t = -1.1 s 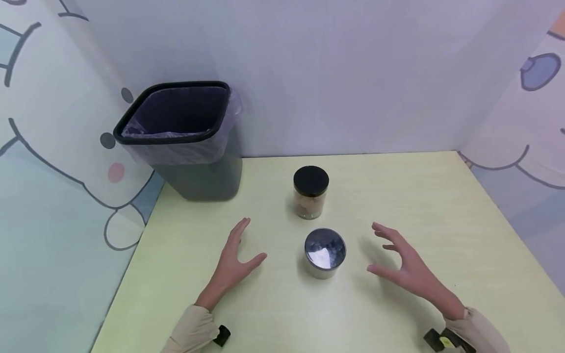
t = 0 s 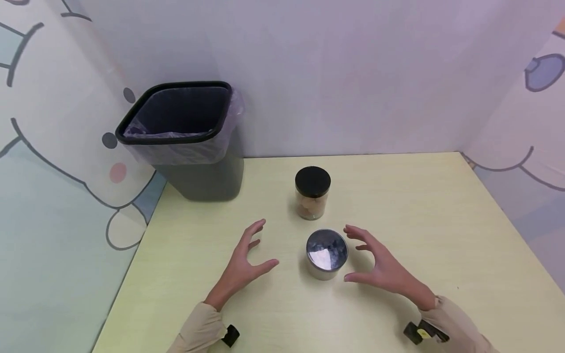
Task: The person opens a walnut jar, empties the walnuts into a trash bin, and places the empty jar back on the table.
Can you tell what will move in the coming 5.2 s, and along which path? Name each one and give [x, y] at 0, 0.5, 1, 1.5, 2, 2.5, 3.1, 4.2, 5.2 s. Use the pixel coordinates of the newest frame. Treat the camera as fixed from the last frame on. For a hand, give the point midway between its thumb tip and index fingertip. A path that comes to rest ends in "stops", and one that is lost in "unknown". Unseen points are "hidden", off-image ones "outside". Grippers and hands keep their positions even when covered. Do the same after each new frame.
black round jar lid: [327, 250] [327, 250] [326, 249] [324, 250] [323, 251] [321, 252] [316, 258] [308, 263] [304, 260]
left hand: [269, 243] [276, 243] [284, 243] [288, 243] [299, 250] [309, 258] [316, 264] [316, 270] [312, 261]
right hand: [348, 255] [339, 258] [328, 260] [326, 262] [329, 262] [330, 263] [329, 265] [326, 271] [322, 268]

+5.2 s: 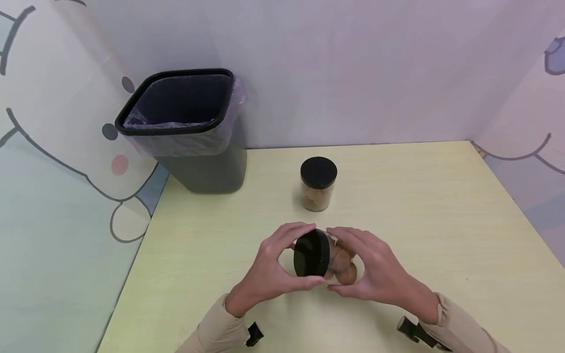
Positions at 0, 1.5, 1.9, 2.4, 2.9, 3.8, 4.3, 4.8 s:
left hand: [320, 256] [319, 264] [322, 269] [321, 265] [322, 263] [319, 264] [324, 276] [323, 273]

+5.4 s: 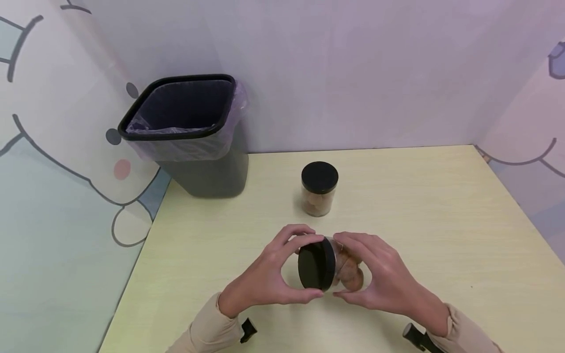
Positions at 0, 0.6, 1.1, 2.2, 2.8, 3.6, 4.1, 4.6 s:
left hand: [322, 270] [322, 270] [321, 279] [324, 270] [321, 285] [324, 273] [323, 282] [320, 282]

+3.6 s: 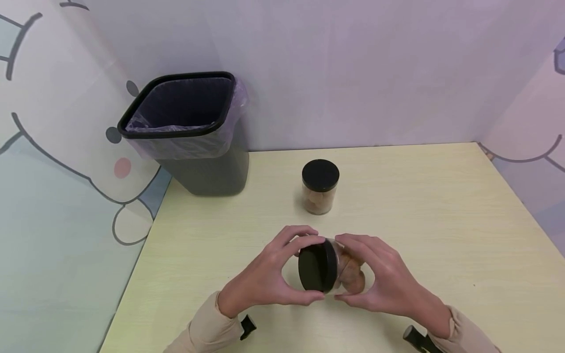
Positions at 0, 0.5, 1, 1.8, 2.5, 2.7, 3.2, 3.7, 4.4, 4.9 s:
clear plastic walnut jar: [344, 267] [345, 267] [344, 267] [341, 265] [342, 262] [342, 260] [344, 255] [348, 249] [356, 243] [359, 238]
black round jar lid: [317, 266] [319, 266] [318, 267] [312, 263] [304, 258] [302, 257] stops
left hand: [324, 272] [323, 281] [320, 281] [318, 269] [311, 264] [309, 263] [306, 260] [306, 259] [308, 259] [310, 262]
right hand: [338, 272] [339, 273] [338, 273] [339, 269] [345, 266] [345, 264] [348, 259] [354, 254] [362, 248] [366, 242]

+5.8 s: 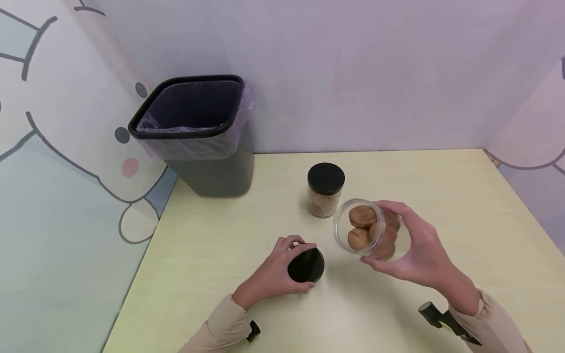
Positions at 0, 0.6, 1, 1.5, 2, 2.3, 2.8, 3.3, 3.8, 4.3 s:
clear plastic walnut jar: [366, 229] [368, 220] [369, 215] [364, 205] [364, 196] [364, 190] [361, 177] [357, 164] [352, 153] [346, 140]
left hand: [316, 270] [318, 275] [319, 279] [319, 281] [317, 272] [302, 251] [269, 216] [240, 197] [210, 175] [174, 159]
right hand: [375, 235] [378, 226] [379, 220] [375, 210] [375, 200] [374, 193] [372, 180] [369, 168] [360, 157] [355, 145]

